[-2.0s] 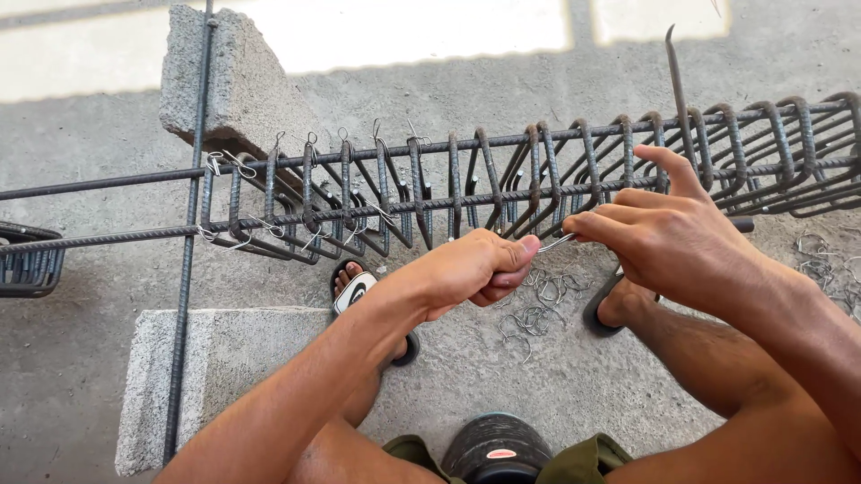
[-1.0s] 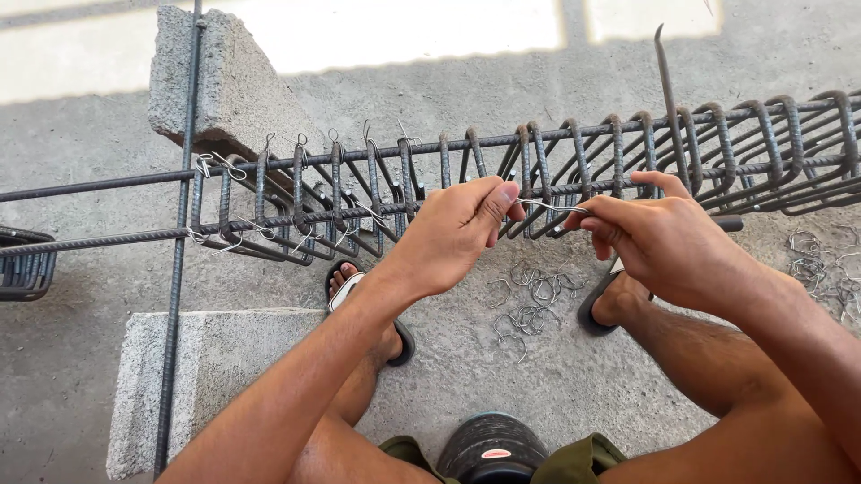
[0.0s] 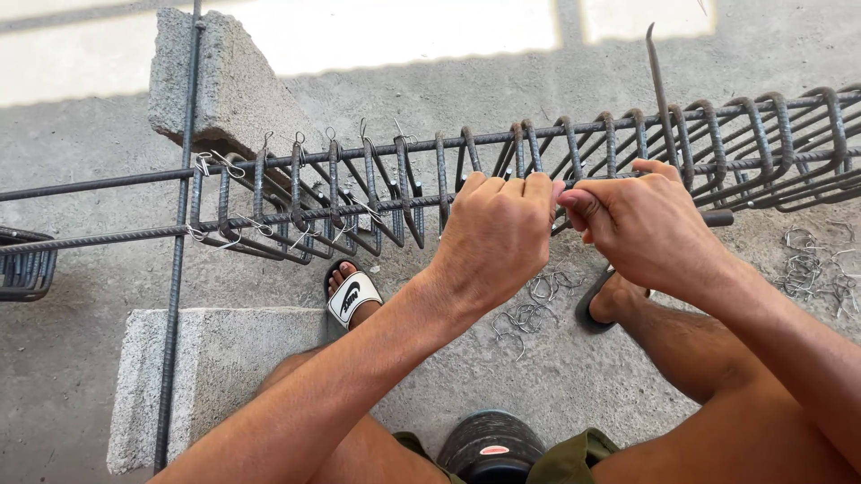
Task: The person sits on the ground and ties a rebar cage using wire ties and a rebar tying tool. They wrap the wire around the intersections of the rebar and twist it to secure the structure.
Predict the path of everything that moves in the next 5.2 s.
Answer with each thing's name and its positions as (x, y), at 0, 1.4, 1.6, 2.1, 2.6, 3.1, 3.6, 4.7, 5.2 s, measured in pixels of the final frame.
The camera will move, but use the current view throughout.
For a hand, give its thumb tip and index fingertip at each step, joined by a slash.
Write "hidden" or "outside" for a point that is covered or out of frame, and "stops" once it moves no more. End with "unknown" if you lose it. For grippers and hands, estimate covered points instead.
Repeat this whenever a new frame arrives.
thin wire tie: (557, 202) (584, 170) (576, 156) (594, 150) (586, 153) (511, 208) (464, 244) (436, 224) (436, 214)
left hand: (556, 190)/(535, 213) (569, 121)/(578, 162) (559, 120)/(564, 143) (597, 129)/(596, 140) (587, 128)/(591, 141) (402, 135)/(392, 132) (413, 216)/(386, 200) (406, 181)/(400, 168) (392, 182)/(394, 174)
right hand: (562, 199)/(590, 243) (611, 203)/(588, 234) (613, 197)/(591, 194) (632, 194)/(617, 201) (619, 206)/(597, 200) (588, 302)/(580, 288) (481, 266)/(468, 266) (447, 232)/(433, 244) (452, 227)/(443, 241)

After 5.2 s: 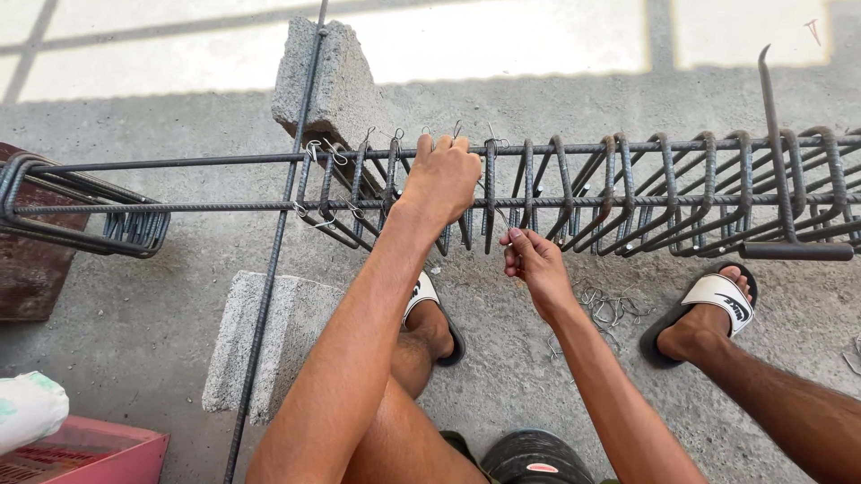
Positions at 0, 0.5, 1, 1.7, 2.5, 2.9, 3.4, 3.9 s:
hooked rebar tying tool: (778, 159) (778, 159) (778, 159) (778, 159) (772, 158) (775, 158) (675, 225) (580, 314)
thin wire tie: (499, 215) (500, 217) (515, 229) (509, 211) hidden hidden hidden hidden
left hand: (460, 181)/(463, 173) (465, 183)/(468, 180) (485, 212)/(483, 213) (515, 214)/(470, 199) (477, 188)/(481, 198) (484, 188)/(491, 198) (489, 192)/(487, 196) (506, 188)/(496, 198)
right hand: (514, 228)/(503, 241) (514, 232)/(508, 250) (518, 225)/(516, 245) (539, 215)/(542, 246) (795, 197)/(823, 176) (787, 194)/(825, 170) (752, 288)/(724, 247) (645, 338)/(606, 324)

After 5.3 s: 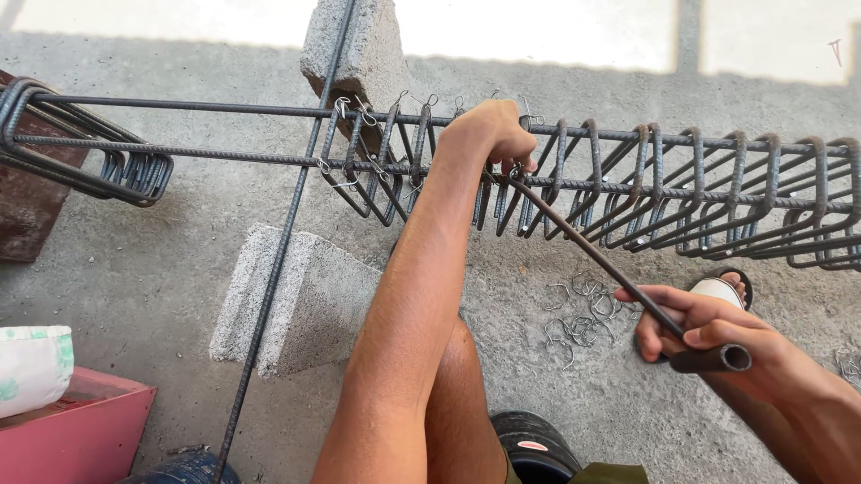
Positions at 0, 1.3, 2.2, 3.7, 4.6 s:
hooked rebar tying tool: (608, 269) (633, 254) (572, 240) (611, 263) (577, 299)
left hand: (533, 166)/(516, 165) (531, 183)/(522, 174) (532, 180)/(523, 172) (513, 167)/(512, 171) (518, 168)/(506, 170)
right hand: (691, 332)/(620, 296) (682, 340)/(731, 306) (626, 299)/(595, 214) (646, 384)/(649, 279) (611, 393)/(570, 315)

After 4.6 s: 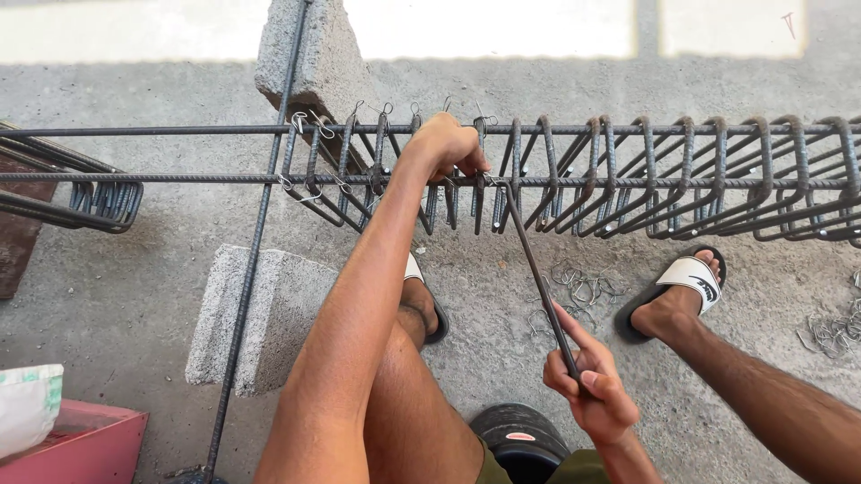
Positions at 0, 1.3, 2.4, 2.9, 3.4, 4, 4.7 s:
hooked rebar tying tool: (543, 289) (572, 265) (537, 202) (516, 173) (476, 180) (464, 189) (476, 179)
left hand: (487, 164)/(475, 167) (508, 189)/(473, 173) (467, 131)/(452, 141) (431, 151)/(421, 168) (418, 161)/(405, 182) (419, 163)/(411, 180) (449, 195)/(434, 185)
right hand: (586, 379)/(546, 305) (578, 364)/(584, 283) (537, 280)/(544, 212) (488, 276)/(520, 202) (453, 269)/(483, 203) (447, 274)/(472, 208) (477, 245)/(484, 189)

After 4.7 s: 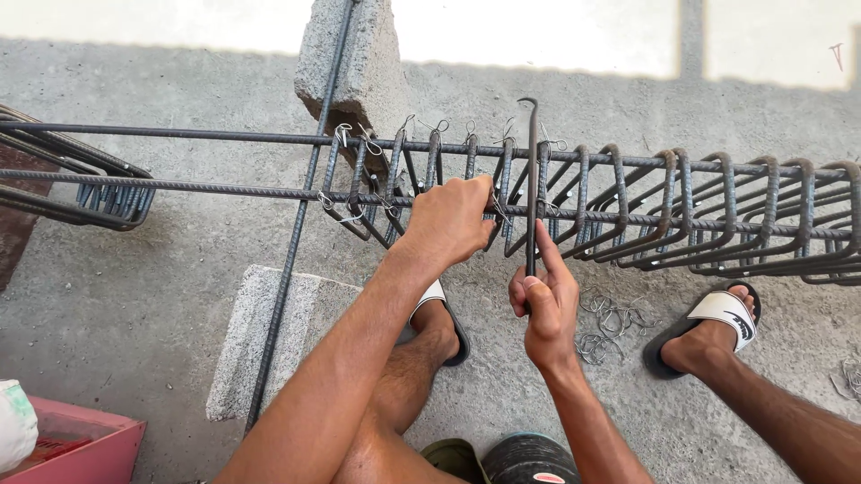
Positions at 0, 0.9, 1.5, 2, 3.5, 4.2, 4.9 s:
hooked rebar tying tool: (531, 215) (548, 217) (546, 265) (502, 250) (557, 216) (537, 226) (566, 244)
left hand: (492, 224)/(476, 211) (481, 197)/(472, 191) (456, 201)/(448, 204) (460, 204)/(448, 209) (492, 238)/(482, 238) (508, 249)/(487, 248) (503, 212)/(494, 218)
right hand: (530, 287)/(536, 224) (557, 309)/(555, 236) (530, 386)/(550, 294) (487, 341)/(511, 268) (554, 307)/(560, 236) (545, 303)/(542, 235) (573, 341)/(572, 265)

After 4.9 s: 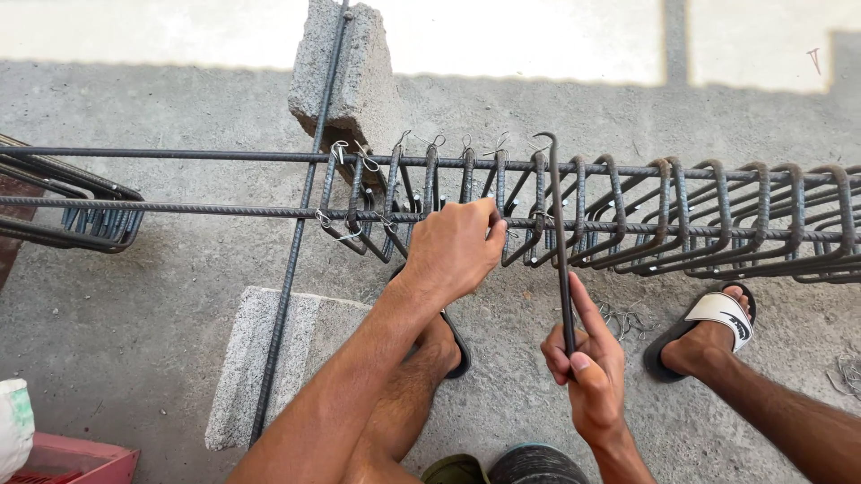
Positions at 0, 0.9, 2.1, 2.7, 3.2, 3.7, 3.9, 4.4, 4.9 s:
hooked rebar tying tool: (561, 255) (810, 291) (814, 229) (805, 225) (799, 215) (792, 205) (783, 218) (824, 227) (824, 227)
thin wire tie: hidden hidden hidden hidden hidden hidden hidden (728, 256) (695, 240)
left hand: (497, 224)/(488, 230) (616, 273)/(614, 272) (551, 316)/(557, 310) (550, 329)/(556, 323) (552, 333)/(558, 331) (628, 385)/(627, 388) (660, 411)/(672, 418) (737, 277)/(749, 263) (705, 234)/(691, 219)
right hand: (572, 354)/(568, 276) (801, 433)/(859, 319) (759, 334)/(828, 261) (758, 329)/(820, 254) (743, 323)/(806, 245) (741, 300)/(802, 226) (757, 286)/(814, 231) (744, 323)/(702, 295) (692, 267)/(666, 285)

